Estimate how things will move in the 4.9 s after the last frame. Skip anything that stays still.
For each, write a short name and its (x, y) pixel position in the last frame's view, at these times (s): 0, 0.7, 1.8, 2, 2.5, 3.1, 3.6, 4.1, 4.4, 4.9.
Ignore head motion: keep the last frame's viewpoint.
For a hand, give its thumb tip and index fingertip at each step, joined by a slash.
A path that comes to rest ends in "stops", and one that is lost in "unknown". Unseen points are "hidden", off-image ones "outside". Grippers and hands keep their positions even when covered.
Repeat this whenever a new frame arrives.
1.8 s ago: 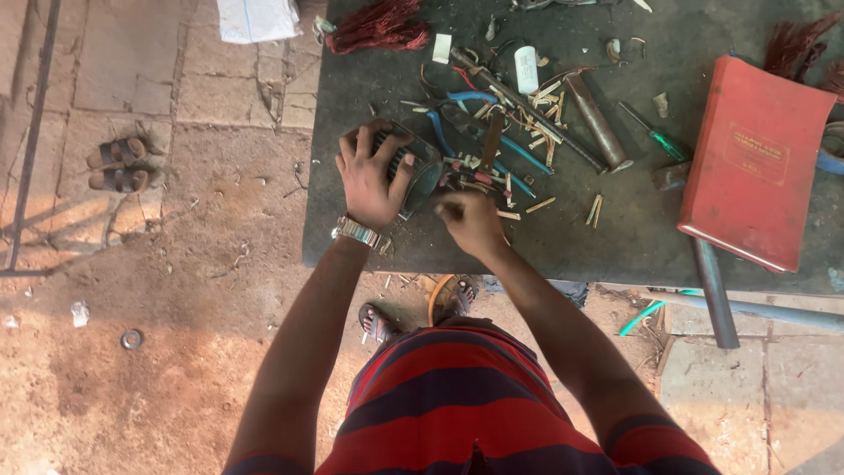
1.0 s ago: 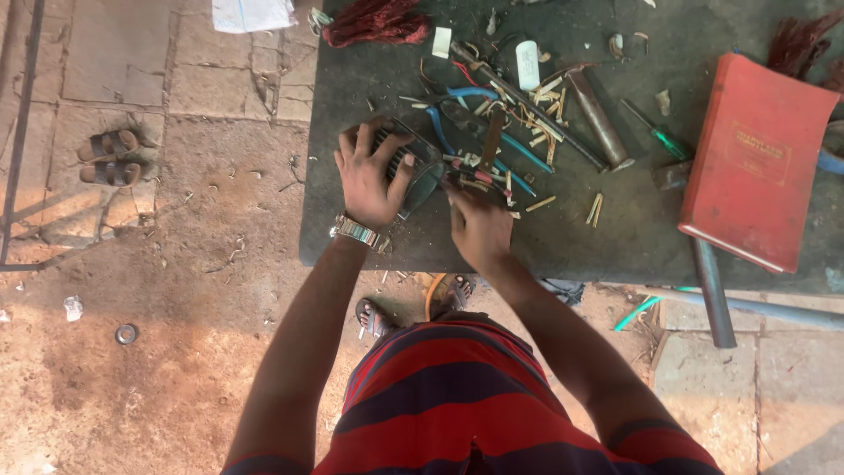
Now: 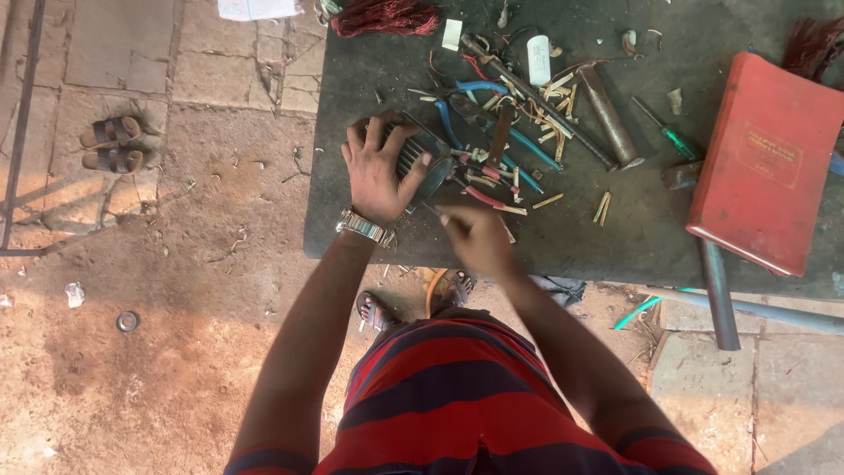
dark finned motor housing: (409, 157) (418, 143) (393, 155) (390, 160) (389, 165) (371, 170) (361, 188) (364, 183) (391, 158) (372, 179)
thin metal scraper blade: (433, 210) (439, 187) (413, 210) (437, 185) (401, 221) (419, 210) (406, 224) (399, 230) hidden hidden
left hand: (430, 157)/(413, 127) (449, 167)/(441, 93) (436, 164)/(424, 120) (427, 167)/(415, 126) (422, 178)/(416, 143) (403, 192)/(390, 150) (384, 214)/(360, 189) (391, 202)/(356, 150) (414, 186)/(374, 135) (394, 214)/(362, 170)
right hand: (451, 218)/(444, 209) (446, 198)/(437, 184) (422, 215)/(420, 203) (440, 202)/(436, 192) (409, 227)/(407, 216) (422, 226)/(422, 225) (411, 241)/(408, 234) (409, 241)/(410, 236) (447, 203)/(439, 180) (422, 224)/(419, 211)

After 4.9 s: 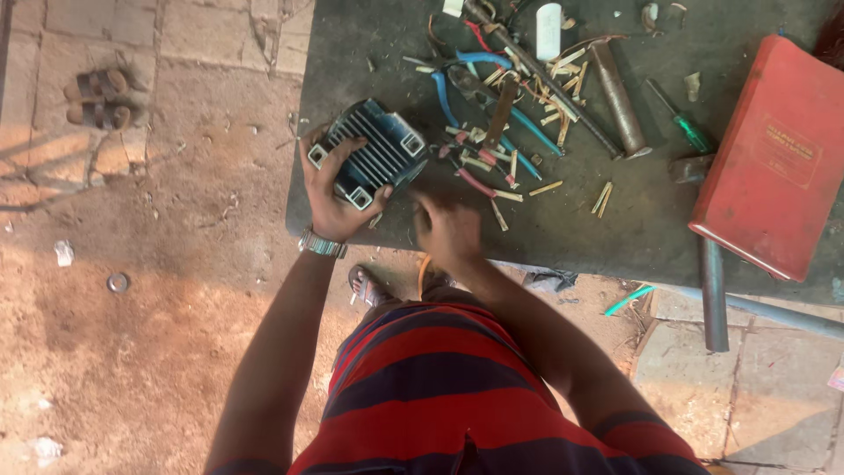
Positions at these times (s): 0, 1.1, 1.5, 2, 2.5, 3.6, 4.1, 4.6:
dark finned motor housing: (369, 153) (377, 146) (369, 154) (363, 155) (365, 153) (366, 154) (391, 133) (386, 137)
thin metal scraper blade: hidden (417, 192) (403, 203) (398, 202) (407, 191) (418, 184) hidden hidden
left hand: (391, 191)/(359, 144) (380, 168)/(362, 141) (380, 173)/(360, 124) (377, 173)/(355, 127) (409, 170)/(360, 112) (399, 169)/(360, 116) (413, 159)/(385, 107) (408, 170)/(380, 117)
right hand: (419, 203)/(416, 188) (427, 211)/(425, 205) (413, 211)/(408, 201) (408, 208)/(402, 203) (409, 204)/(407, 199) (426, 195)/(422, 187) (437, 187)/(435, 179) (437, 202)/(438, 198)

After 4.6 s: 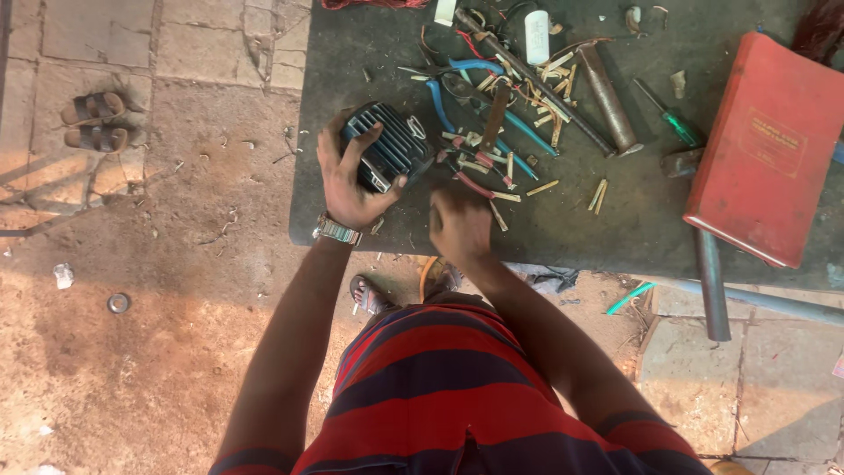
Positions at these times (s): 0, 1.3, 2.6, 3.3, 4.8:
dark finned motor housing: (385, 146) (387, 146) (384, 146) (383, 147) (411, 140)
left hand: (408, 178)/(378, 128) (400, 175)/(378, 126) (399, 177)/(377, 127) (397, 177)/(375, 128) (423, 146)/(397, 107)
right hand: (436, 208)/(437, 204) (441, 199)/(434, 189) (441, 200)/(441, 197) (444, 191)/(443, 192) (417, 198)/(412, 189)

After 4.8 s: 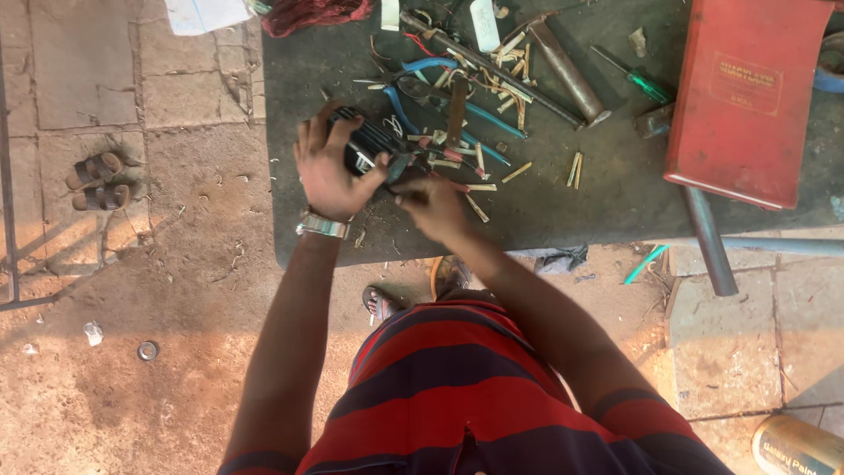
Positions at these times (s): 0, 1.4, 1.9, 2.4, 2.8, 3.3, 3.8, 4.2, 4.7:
dark finned motor housing: (377, 150) (353, 174) stops
thin metal scraper blade: (392, 194) hidden (377, 221) (379, 219) stops
left hand: (390, 154)/(359, 120) (386, 189)/(343, 135) (384, 189)/(343, 134) (385, 189)/(345, 135) (385, 189)/(345, 137) (384, 186)/(346, 135) stops
right hand: (398, 204)/(393, 196) (409, 211)/(399, 192) (385, 223)/(378, 210) (390, 220)/(386, 211) (401, 221)/(397, 212) stops

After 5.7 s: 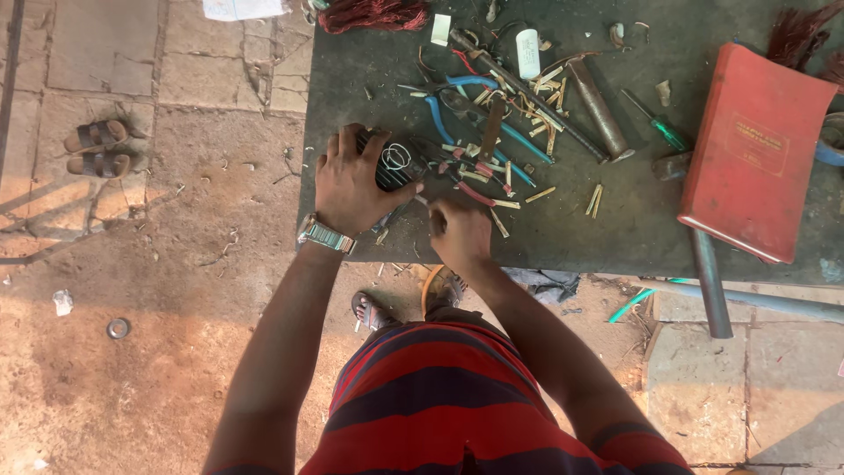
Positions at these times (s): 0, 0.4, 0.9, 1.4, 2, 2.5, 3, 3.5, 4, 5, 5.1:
dark finned motor housing: (386, 172) (385, 171) (386, 172) (382, 178) (394, 156) (399, 171) (402, 168) (396, 167) stops
thin metal scraper blade: (422, 201) (416, 206) (409, 213) (401, 220) hidden hidden (412, 207) (407, 214) (414, 209) (429, 197) (418, 210)
left hand: (418, 190)/(385, 131) (417, 191)/(385, 135) (415, 191)/(385, 135) (427, 196)/(374, 126) (431, 186)/(414, 138) (423, 151)/(405, 126) (416, 145)/(408, 122) (409, 152)/(404, 126) (405, 154)/(400, 127) stops
right hand: (430, 220)/(427, 216) (417, 220)/(414, 213) (403, 230)/(405, 225) (409, 225)/(410, 214) (446, 195)/(442, 171) (441, 196)/(439, 166) (413, 213)/(410, 201) (418, 228)/(414, 217) (441, 216)/(436, 199) (436, 215)/(434, 208) (432, 221)/(426, 210)

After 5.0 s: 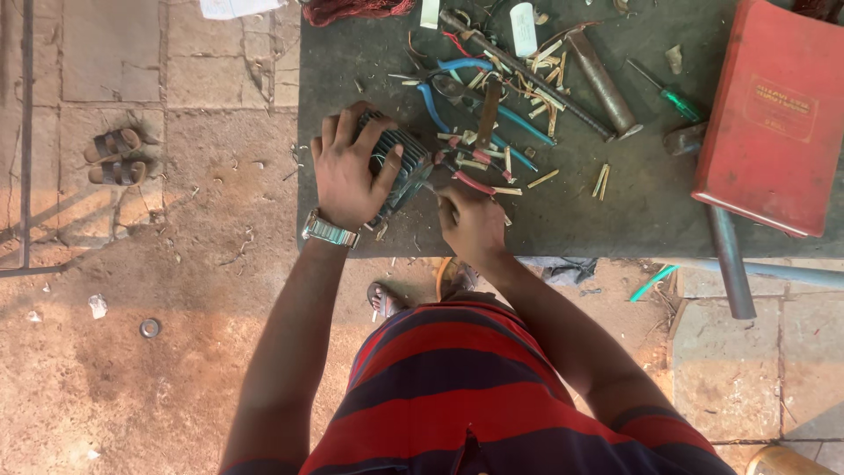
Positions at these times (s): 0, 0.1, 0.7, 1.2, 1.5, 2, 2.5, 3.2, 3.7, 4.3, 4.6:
dark finned motor housing: (388, 165) (387, 164) (388, 163) (388, 163) (385, 167) (385, 164) (381, 167) (370, 184) (370, 186) (360, 164) (344, 150)
thin metal scraper blade: (430, 189) (419, 203) (429, 194) (422, 201) (417, 205) hidden hidden hidden (388, 238) (484, 202) (486, 196)
left hand: (397, 152)/(389, 124) (396, 150)/(388, 123) (397, 151)/(390, 124) (397, 146)/(391, 122) (411, 157)/(387, 127) (426, 171)/(382, 124) (423, 161)/(381, 126) (371, 174)/(364, 144) (370, 181)/(359, 151) (386, 214)/(361, 124) (372, 193)/(400, 173)
right hand: (438, 206)/(436, 200) (434, 213)/(427, 202) (440, 209)/(435, 206) (436, 209)/(432, 208) (423, 212)/(422, 207) (432, 213)/(424, 207) (431, 206)/(433, 201) (405, 232)/(402, 224) (398, 250)/(395, 244) (496, 216)/(494, 207) (499, 211)/(499, 204)

